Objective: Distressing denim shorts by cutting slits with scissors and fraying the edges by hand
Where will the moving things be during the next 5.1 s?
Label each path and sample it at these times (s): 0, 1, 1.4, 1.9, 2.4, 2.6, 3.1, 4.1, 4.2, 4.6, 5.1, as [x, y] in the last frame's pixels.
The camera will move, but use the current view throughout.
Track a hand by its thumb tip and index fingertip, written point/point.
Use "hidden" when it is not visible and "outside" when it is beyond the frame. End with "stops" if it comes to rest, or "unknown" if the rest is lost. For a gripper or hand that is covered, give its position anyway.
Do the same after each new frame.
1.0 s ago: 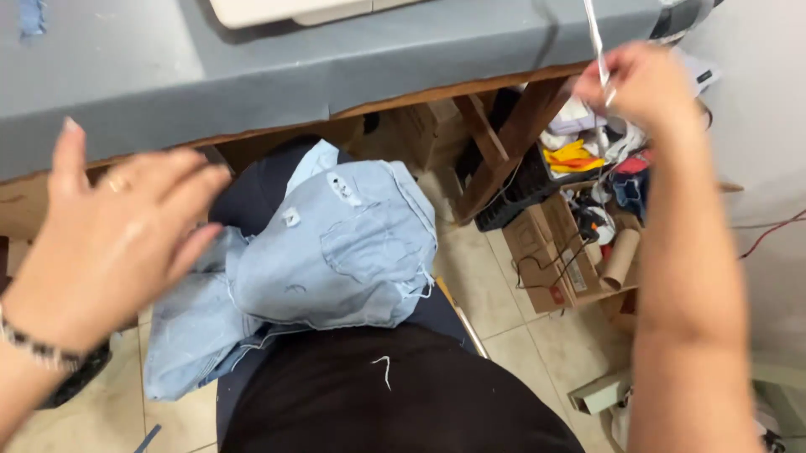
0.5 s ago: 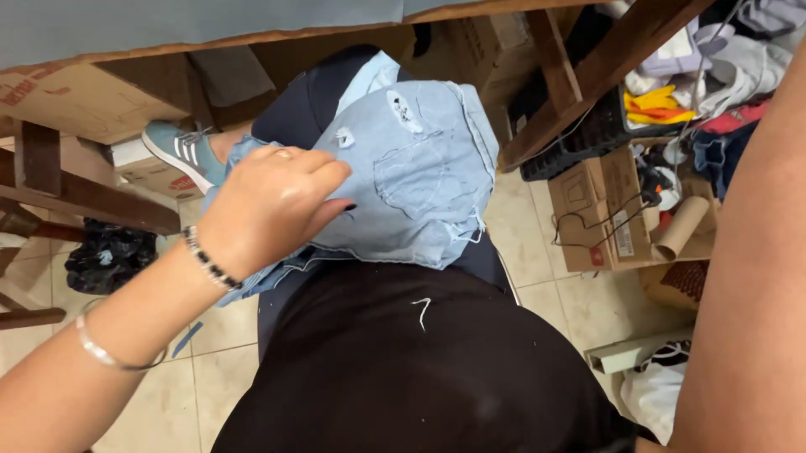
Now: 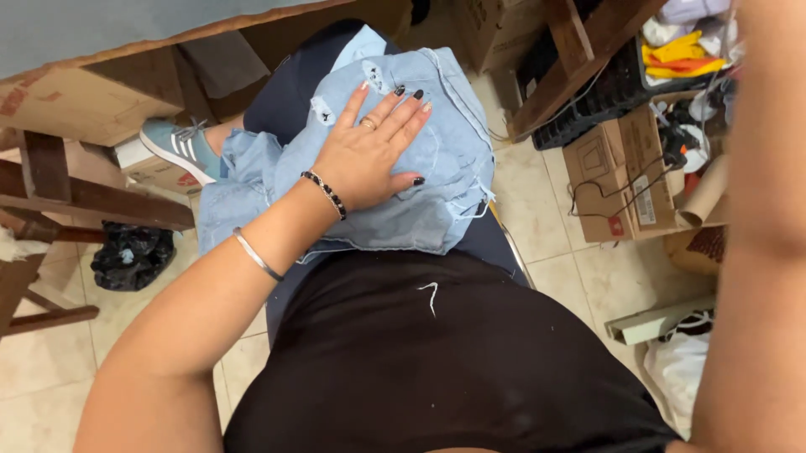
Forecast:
light blue denim shorts: [346, 164] [330, 169] [336, 163] [340, 167] [332, 172] [326, 169] [322, 176] [344, 170] [340, 170] stops
left hand: [419, 178]/[424, 107] [370, 210]/[368, 189] [420, 171]/[427, 129] [412, 171]/[420, 137] [413, 164]/[393, 129] [405, 155]/[360, 106] [400, 149]/[367, 92] [421, 166]/[399, 77] stops
right hand: [528, 55]/[540, 49] [462, 155]/[469, 144] [454, 68]/[465, 43] [416, 103]/[414, 96] [433, 77]/[428, 61] [379, 99]/[378, 85] [500, 36]/outside [445, 77]/[443, 75] [479, 53]/[481, 60] [421, 113]/[418, 107] [433, 111]/[434, 94]

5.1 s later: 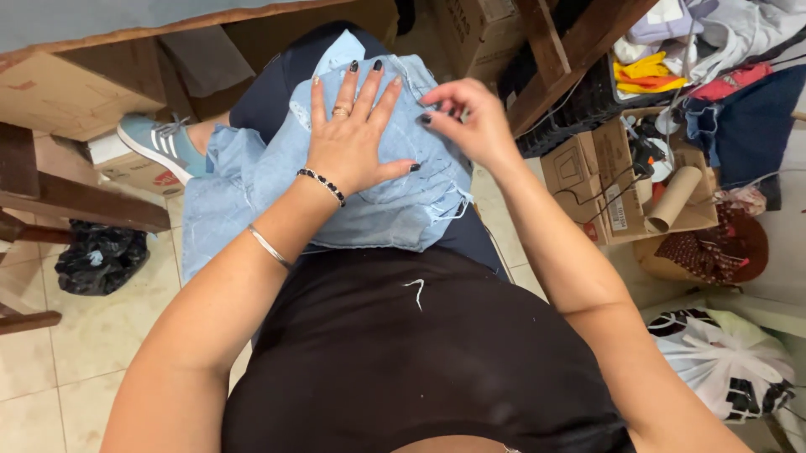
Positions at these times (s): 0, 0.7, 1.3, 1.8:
left hand: [413, 169]/[396, 82] [425, 201]/[434, 127] [424, 201]/[411, 166] [408, 178]/[404, 190]
right hand: [425, 114]/[427, 97] [467, 157]/[480, 119] [435, 171]/[433, 168] [444, 177]/[442, 176]

